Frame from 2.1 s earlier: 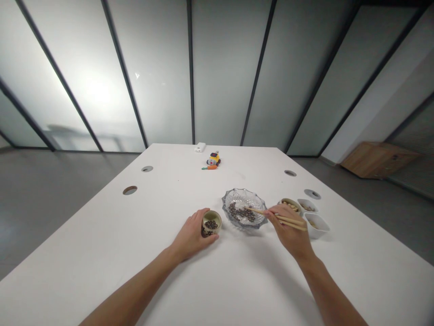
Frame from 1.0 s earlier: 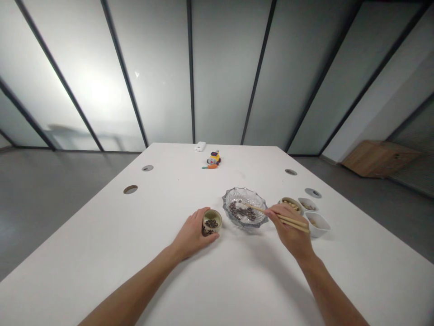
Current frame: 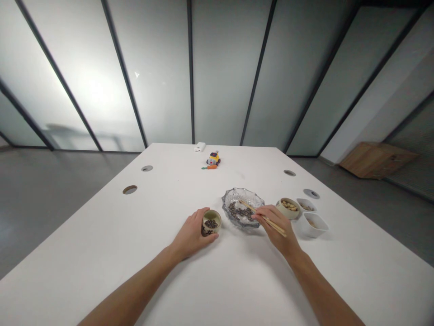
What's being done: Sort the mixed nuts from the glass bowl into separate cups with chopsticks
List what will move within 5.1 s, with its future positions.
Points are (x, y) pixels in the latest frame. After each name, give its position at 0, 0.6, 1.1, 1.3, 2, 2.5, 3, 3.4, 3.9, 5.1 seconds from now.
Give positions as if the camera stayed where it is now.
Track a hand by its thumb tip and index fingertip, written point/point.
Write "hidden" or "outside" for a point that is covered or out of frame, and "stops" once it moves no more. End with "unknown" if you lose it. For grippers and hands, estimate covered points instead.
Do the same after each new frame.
pair of wooden chopsticks: (264, 217) (263, 218) (275, 219) (266, 220) (258, 220) (260, 219) (267, 224) (264, 217) stops
right hand: (255, 217)/(254, 218) (255, 216)/(254, 219) (266, 211)/(261, 214) (263, 214)/(258, 218) (250, 217)/(248, 218) (253, 215)/(250, 217) (263, 216)/(258, 221) (256, 213)/(255, 218) (259, 212)/(256, 215) (255, 211)/(254, 215)

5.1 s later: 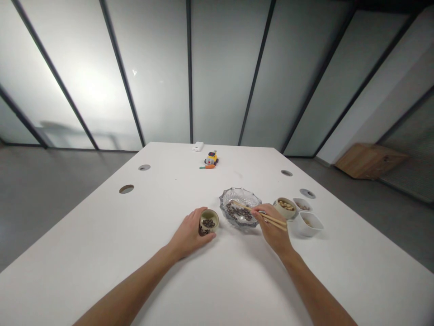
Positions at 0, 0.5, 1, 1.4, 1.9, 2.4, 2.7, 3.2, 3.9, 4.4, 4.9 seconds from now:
right hand: (253, 211)/(252, 214) (255, 210)/(254, 215) (254, 211)/(250, 215) (264, 211)/(258, 216) (252, 216)/(250, 219) (251, 217)/(250, 220) (252, 217)/(251, 220) (249, 219)/(246, 222) (265, 211)/(259, 216) (254, 212)/(252, 215) (251, 214)/(249, 217)

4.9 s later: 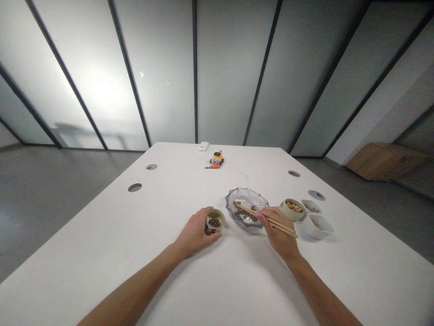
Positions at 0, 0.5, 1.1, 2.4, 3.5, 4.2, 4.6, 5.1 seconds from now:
pair of wooden chopsticks: (265, 218) (271, 218) (266, 218) (267, 218) (266, 218) (273, 217) (274, 218) (271, 217)
right hand: (258, 214)/(255, 218) (273, 211)/(265, 216) (258, 214)/(257, 218) (260, 212)/(257, 215) (259, 214)/(257, 217) (266, 212)/(264, 218) (266, 212)/(265, 215) (263, 213)/(261, 215)

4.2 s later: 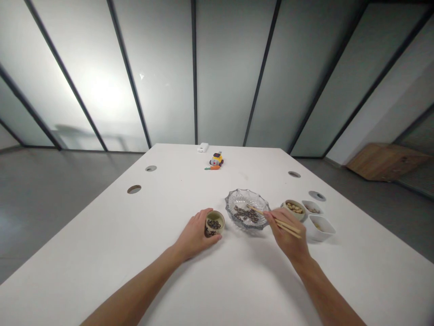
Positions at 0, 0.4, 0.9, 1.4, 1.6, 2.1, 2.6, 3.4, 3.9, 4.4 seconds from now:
right hand: (266, 214)/(265, 220) (267, 214)/(265, 217) (263, 215)/(261, 217) (262, 215)/(259, 217) (262, 215)/(258, 217) (266, 214)/(263, 216) (266, 214)/(265, 218) (261, 217)/(257, 219) (259, 218)/(255, 219) (272, 214)/(265, 217)

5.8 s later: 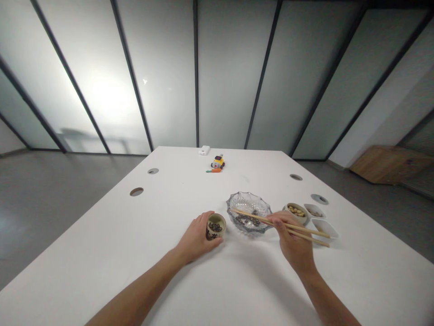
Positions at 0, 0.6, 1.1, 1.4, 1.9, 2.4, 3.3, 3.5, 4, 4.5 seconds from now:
pair of wooden chopsticks: (278, 225) (271, 225) (271, 225) (270, 226) (271, 226) (270, 226) (268, 226) (265, 231) (281, 225) (278, 227)
right hand: (273, 218)/(266, 223) (263, 220)/(261, 225) (264, 220)/(261, 225) (260, 221)/(258, 226) (261, 221)/(259, 226) (261, 222)/(259, 226) (259, 224)/(259, 228) (256, 229)/(253, 231) (272, 218)/(266, 221) (267, 220)/(266, 224)

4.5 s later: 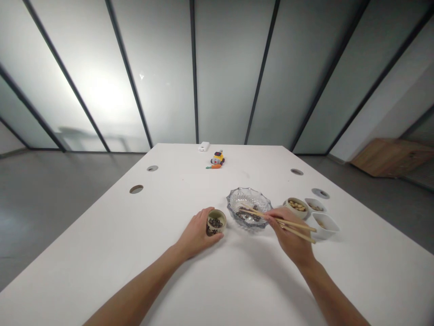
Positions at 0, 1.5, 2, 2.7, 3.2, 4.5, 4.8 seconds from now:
pair of wooden chopsticks: (277, 222) (264, 224) (265, 226) (279, 221) (269, 223) stops
right hand: (266, 215)/(266, 218) (256, 222)/(254, 224) (255, 223)/(252, 224) (274, 213)/(266, 217) (259, 218)/(259, 220) (261, 218)/(259, 221) (258, 219)/(259, 224)

